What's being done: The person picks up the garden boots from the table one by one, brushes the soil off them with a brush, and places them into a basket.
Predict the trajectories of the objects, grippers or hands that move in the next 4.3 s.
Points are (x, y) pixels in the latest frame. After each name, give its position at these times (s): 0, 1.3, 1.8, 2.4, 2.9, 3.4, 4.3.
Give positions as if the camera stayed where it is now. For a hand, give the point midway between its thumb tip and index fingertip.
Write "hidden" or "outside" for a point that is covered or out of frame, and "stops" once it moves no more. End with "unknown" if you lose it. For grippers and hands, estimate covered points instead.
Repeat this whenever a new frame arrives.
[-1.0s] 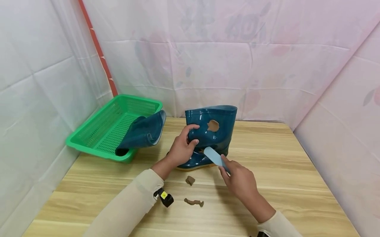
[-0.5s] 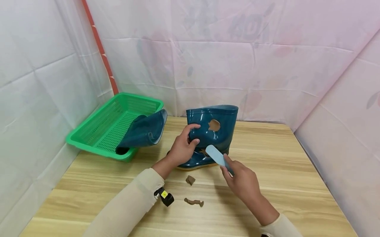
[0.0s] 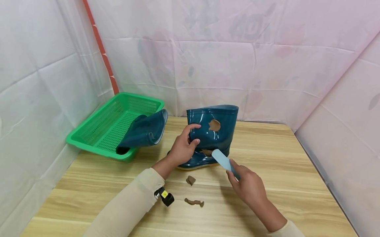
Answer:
light blue brush: (224, 163) (219, 160) (216, 164) (221, 160) (225, 155) (229, 137) (226, 135)
ragged brown mud piece: (207, 152) (204, 152) (207, 167) (212, 186) stops
right hand: (233, 167) (227, 165) (225, 168) (229, 165) (234, 160) (238, 143) (234, 142)

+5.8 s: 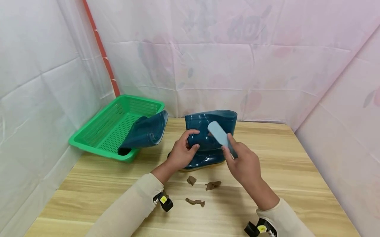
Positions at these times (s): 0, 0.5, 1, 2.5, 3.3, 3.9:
light blue brush: (221, 137) (223, 136) (227, 141) (227, 141) (228, 143) (225, 144)
right hand: (230, 143) (230, 142) (236, 146) (237, 146) (238, 148) (235, 150)

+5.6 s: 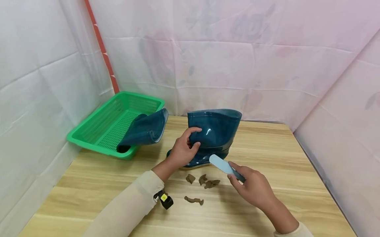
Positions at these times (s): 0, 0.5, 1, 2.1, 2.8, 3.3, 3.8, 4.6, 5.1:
teal rubber boot: (210, 139) (214, 138) (210, 155) (202, 177) (203, 177) (201, 176) (200, 176) (209, 171) (205, 166)
light blue brush: (224, 167) (226, 171) (235, 174) (238, 176) (241, 176) (242, 176) (241, 175) (251, 173) (252, 173)
long flat brown mud piece: hidden hidden hidden hidden hidden (188, 147) (190, 147) (228, 154) (231, 163)
left hand: (205, 137) (206, 139) (201, 144) (186, 164) (204, 169) (232, 185) (224, 186) (216, 189) (184, 167)
right hand: (234, 171) (235, 175) (243, 179) (246, 180) (249, 181) (251, 181) (251, 182) (262, 179) (263, 179)

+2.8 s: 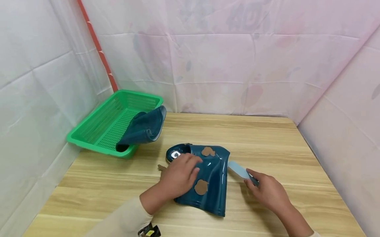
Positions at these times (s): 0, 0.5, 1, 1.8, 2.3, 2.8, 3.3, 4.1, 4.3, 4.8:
teal rubber boot: (202, 175) (201, 173) (200, 174) (209, 169) (204, 163) (204, 164) (207, 163) (208, 149) (211, 146) (209, 149)
light blue brush: (242, 172) (243, 173) (242, 172) (252, 170) (253, 169) (252, 169) (252, 169) (258, 170) (261, 166) (259, 159)
long flat brown mud piece: hidden (188, 144) (190, 144) (229, 150) (231, 159) (233, 161) (235, 163) (230, 167) (228, 172) (231, 170)
left hand: (204, 166) (232, 182) (225, 183) (216, 186) (184, 165) (190, 161) (200, 159) (201, 144) stops
right hand: (251, 177) (253, 177) (252, 178) (263, 175) (264, 175) (263, 175) (263, 175) (270, 175) (272, 171) (269, 164)

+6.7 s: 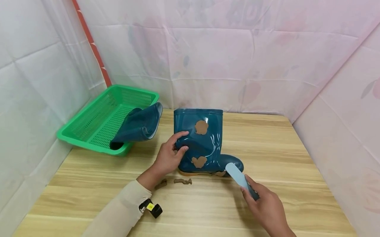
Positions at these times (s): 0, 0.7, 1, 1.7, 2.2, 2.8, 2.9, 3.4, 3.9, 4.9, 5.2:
light blue brush: (239, 178) (241, 180) (233, 181) (230, 183) (226, 182) (228, 185) (224, 183) (232, 188) (229, 187) (227, 184) (222, 189)
long flat brown mud piece: (220, 174) (221, 174) (217, 174) hidden hidden hidden (223, 173) (215, 173) (229, 179) (211, 178) (205, 178)
right hand: (248, 184) (250, 186) (244, 187) (240, 189) (237, 189) (238, 190) (235, 189) (241, 193) (238, 192) (236, 189) (232, 193)

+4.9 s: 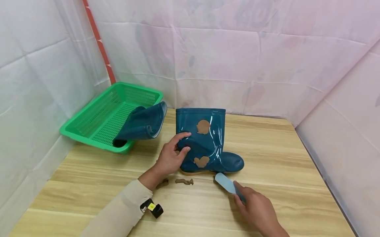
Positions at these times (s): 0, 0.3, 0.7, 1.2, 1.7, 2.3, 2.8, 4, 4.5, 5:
light blue brush: (229, 186) (224, 190) (221, 194) (223, 188) (219, 174) (216, 176) (217, 169) (223, 171) (216, 170) (219, 168)
long flat brown mud piece: (213, 179) (207, 178) (218, 184) (201, 189) (181, 195) stops
right hand: (238, 191) (234, 195) (231, 197) (230, 193) (227, 180) (225, 180) (225, 174) stops

